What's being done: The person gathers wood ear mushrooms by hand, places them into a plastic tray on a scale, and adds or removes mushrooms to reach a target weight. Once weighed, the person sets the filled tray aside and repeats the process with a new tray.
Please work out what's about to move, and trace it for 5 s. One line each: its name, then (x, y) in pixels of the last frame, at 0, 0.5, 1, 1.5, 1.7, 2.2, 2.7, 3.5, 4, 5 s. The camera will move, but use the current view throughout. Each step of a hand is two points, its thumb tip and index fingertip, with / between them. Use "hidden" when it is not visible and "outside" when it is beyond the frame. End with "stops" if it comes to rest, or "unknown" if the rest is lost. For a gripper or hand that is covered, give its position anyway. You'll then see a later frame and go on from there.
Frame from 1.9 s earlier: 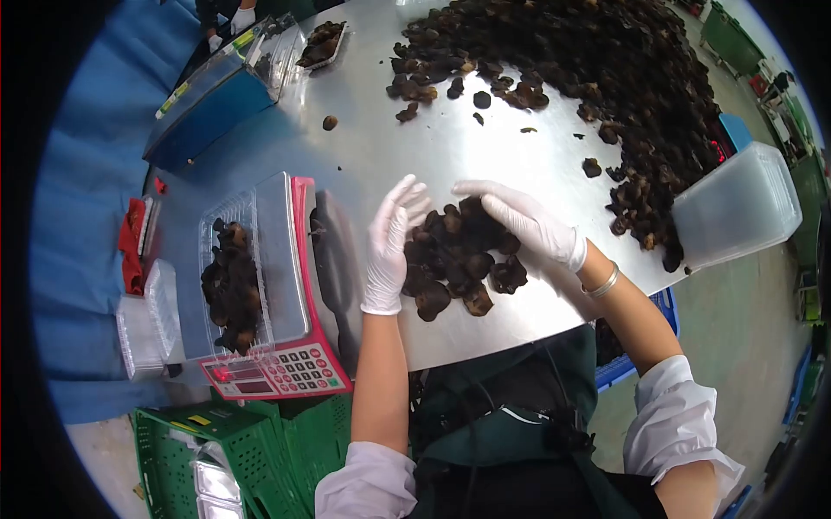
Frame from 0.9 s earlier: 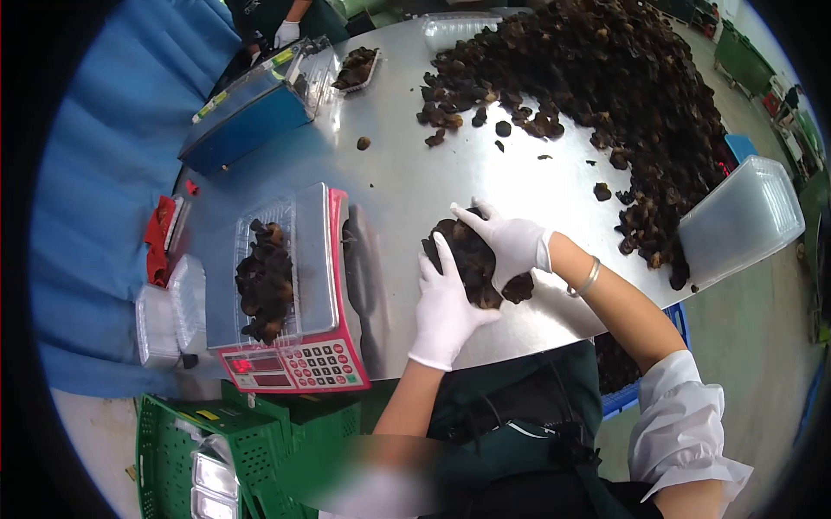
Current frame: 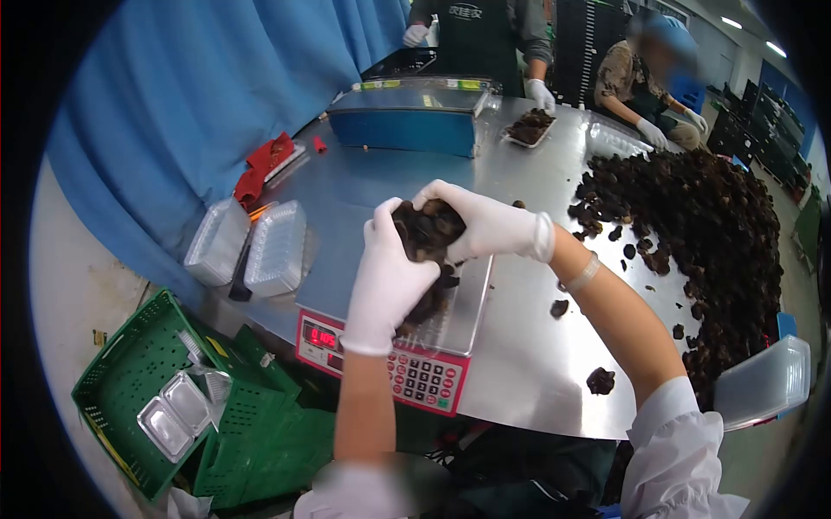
clear plastic tray: (277, 248) (277, 248) (277, 248) (277, 244) (279, 244) (272, 245) (272, 245) (281, 243) (286, 235) (570, 266)
handful of wood ear mushrooms: (427, 231) (457, 214) (554, 262) (596, 309) (554, 301) (421, 305) (445, 267) (621, 336) (621, 346) (652, 392)
left hand: (433, 264)/(402, 204) (409, 278)/(396, 220) (291, 252)/(279, 243) (292, 254)/(285, 265) (289, 253)/(283, 264) (341, 279)/(336, 261) (398, 294)/(398, 284) (305, 248)/(294, 252) (289, 242)/(289, 254) (560, 309)/(568, 295)
right hand: (450, 261)/(422, 212) (454, 234)/(442, 207) (565, 271)/(544, 243) (603, 316)/(589, 291) (562, 318)/(542, 284) (419, 337)/(394, 295) (455, 274)/(433, 248) (631, 334)/(617, 315) (627, 353)/(614, 329) (656, 397)/(645, 374)

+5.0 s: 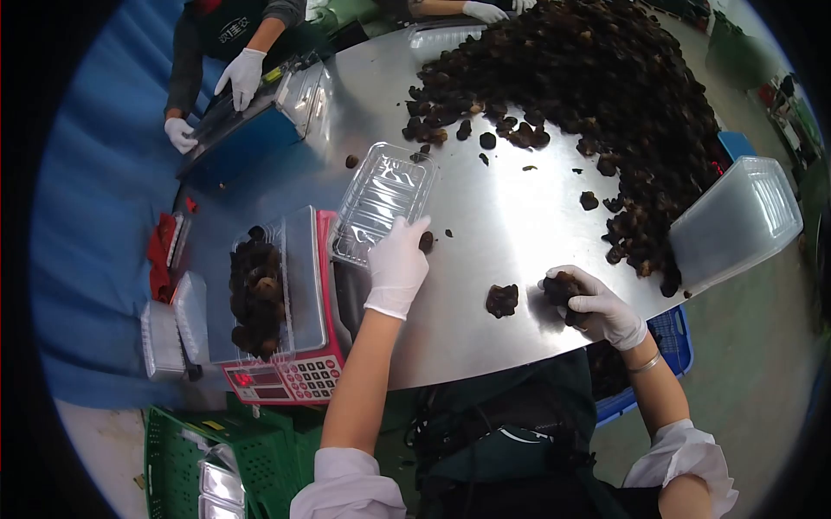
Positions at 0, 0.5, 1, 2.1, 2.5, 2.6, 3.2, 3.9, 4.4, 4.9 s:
clear plastic tray: (260, 293) (260, 293) (260, 293) (260, 293) (260, 293) (260, 293) (260, 293) (293, 267) (308, 163) (284, 181)
clear plastic tray: (383, 205) (384, 217) (415, 273) (399, 260) (408, 276) stops
handful of wood ear mushrooms: (565, 295) (503, 316) (436, 238) (413, 260) stops
left hand: (416, 246)/(419, 227) (417, 246)/(407, 241) (414, 279)/(406, 271) (409, 301)/(385, 277) (410, 302)/(388, 273) (430, 326)/(417, 299) (180, 358)/(175, 344) (275, 305)/(275, 281) (424, 371)/(429, 364) (438, 373)/(435, 358)
right hand: (569, 301)/(548, 275) (498, 339)/(484, 306) (427, 257)/(418, 230) (262, 325)/(234, 321) (309, 309)/(286, 308) (316, 309)/(293, 305) (314, 302)/(305, 289) (327, 227)/(332, 235) (335, 136)/(332, 141) (301, 163)/(300, 164)

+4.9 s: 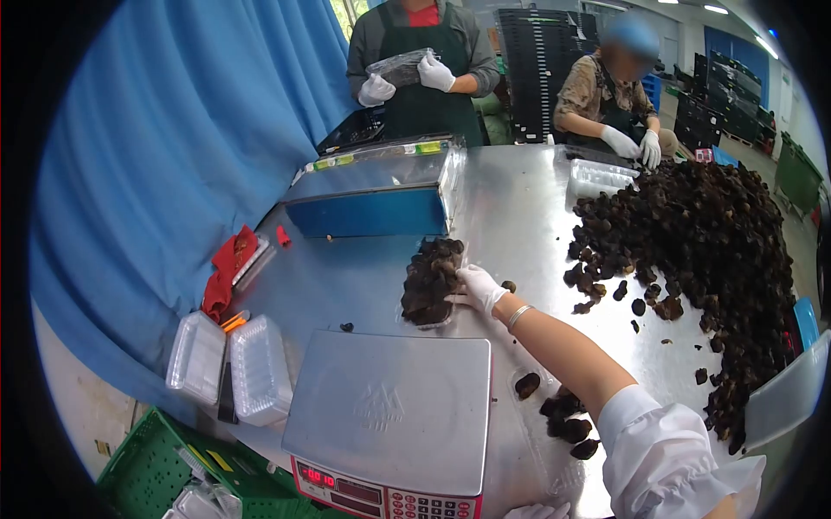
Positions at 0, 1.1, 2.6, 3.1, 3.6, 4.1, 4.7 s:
clear plastic tray: (554, 418) (554, 418) (467, 419) (445, 425) (451, 428) stops
handful of wood ear mushrooms: (565, 415) (565, 415) (472, 420) (448, 427) stops
left hand: (561, 518)/(567, 507) (573, 502)/(567, 491) (570, 497)/(559, 482) (569, 500)/(561, 479) (583, 498)/(575, 468) (588, 479)/(571, 447) (587, 483)/(581, 445)
right hand: (454, 268)/(450, 266) (705, 386)/(703, 378) (537, 468)/(520, 434) (511, 488)/(509, 445) (618, 488)/(611, 472) (607, 452)/(599, 422) (671, 398)/(689, 372)

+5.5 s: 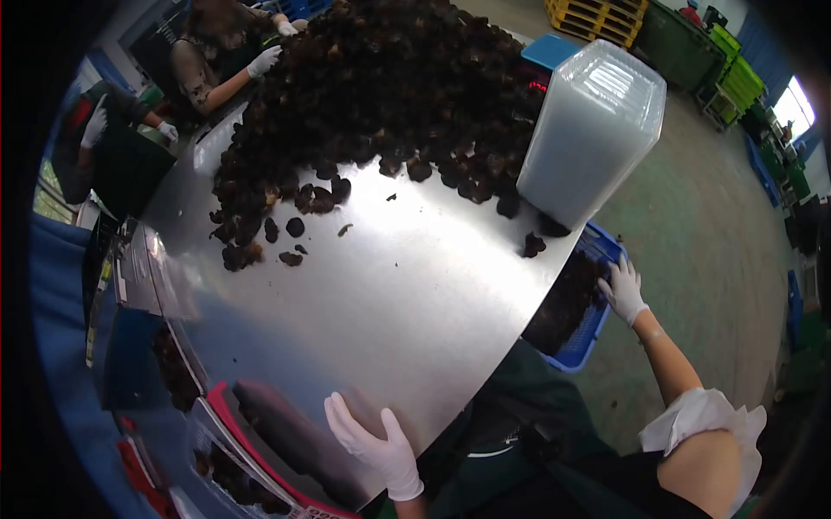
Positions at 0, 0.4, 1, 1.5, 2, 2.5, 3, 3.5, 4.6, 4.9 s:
small bunch of wood ear mushrooms: hidden hidden hidden hidden (457, 152) (403, 210) (349, 371) stops
left hand: (383, 415)/(335, 398) (389, 414)/(342, 397) (398, 411)/(353, 390) (395, 406)/(349, 387) (427, 390)/(370, 362) (449, 353)/(413, 317) (306, 379)/(285, 362) (282, 397)/(285, 371) (292, 390)/(304, 366) (298, 385)/(309, 364)
right hand: (601, 279)/(606, 269) (460, 167)/(469, 132) (423, 145)/(435, 129) (454, 70)/(490, 63) (429, 114)/(453, 117) (395, 190)/(397, 159) (375, 406)/(344, 379) (448, 313)/(432, 286) (369, 265)/(360, 258) (372, 305)/(363, 300)

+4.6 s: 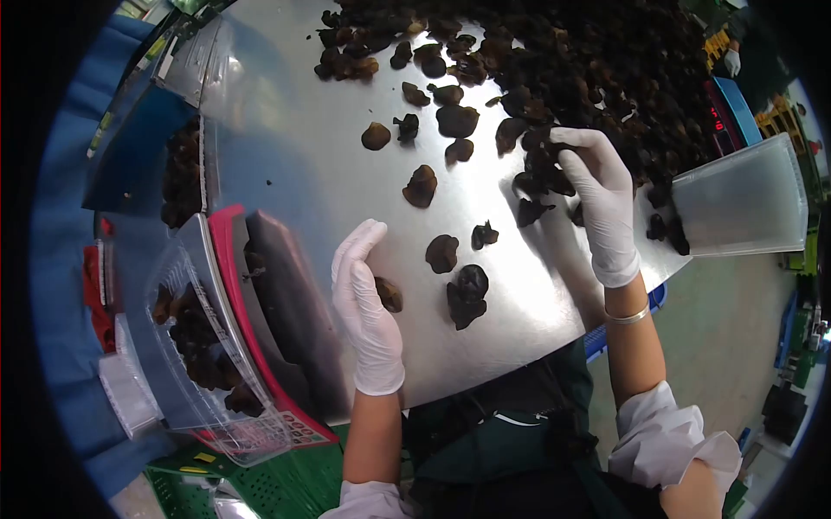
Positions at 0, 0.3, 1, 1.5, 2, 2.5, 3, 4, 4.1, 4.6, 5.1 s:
small bunch of wood ear mushrooms: (457, 270) (457, 270) (457, 270) (457, 270) (457, 270) (457, 270) (457, 270) (457, 270) (457, 270) (457, 270) (440, 261)
left hand: (356, 256)/(382, 230) (370, 255)/(391, 230) (365, 256)/(384, 231) (371, 252)/(385, 229) (429, 271)/(422, 233) (401, 256)/(394, 222) (400, 254)/(391, 221) (397, 251)/(393, 223) (398, 252)/(395, 223) (393, 258)/(394, 229) (381, 255)/(368, 218)
right hand: (556, 156)/(548, 142) (540, 203)/(529, 190) (518, 235)/(518, 226) (540, 240)/(527, 215) (594, 240)/(611, 202) (566, 195)/(577, 152) (562, 155)/(562, 141) (567, 207)/(569, 197) (553, 222)/(552, 213) (669, 307)/(669, 303) (431, 257)/(418, 207)

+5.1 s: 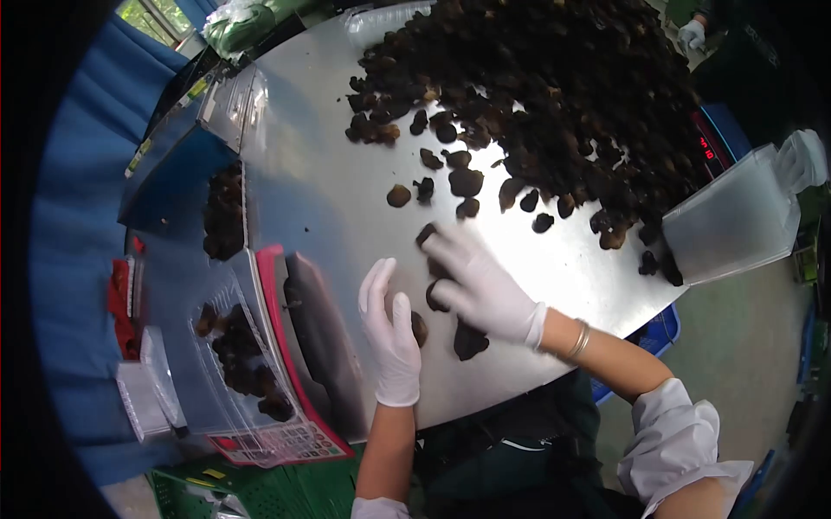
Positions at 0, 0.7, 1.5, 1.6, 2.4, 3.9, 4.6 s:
small bunch of wood ear mushrooms: (448, 298) (438, 300) (438, 300) (438, 300) (438, 300) (424, 304) (426, 306)
left hand: (401, 293)/(391, 264) (391, 291)/(388, 264) (394, 289)/(389, 263) (393, 290)/(388, 264) (386, 293)/(383, 265) (379, 292)/(374, 262) (381, 291)/(381, 264)
right hand: (442, 295)/(431, 255) (467, 193)/(455, 164) (399, 192)/(395, 186) (401, 193)/(396, 187) (700, 308)/(696, 295) (426, 255)/(432, 210) (641, 325)/(668, 289)

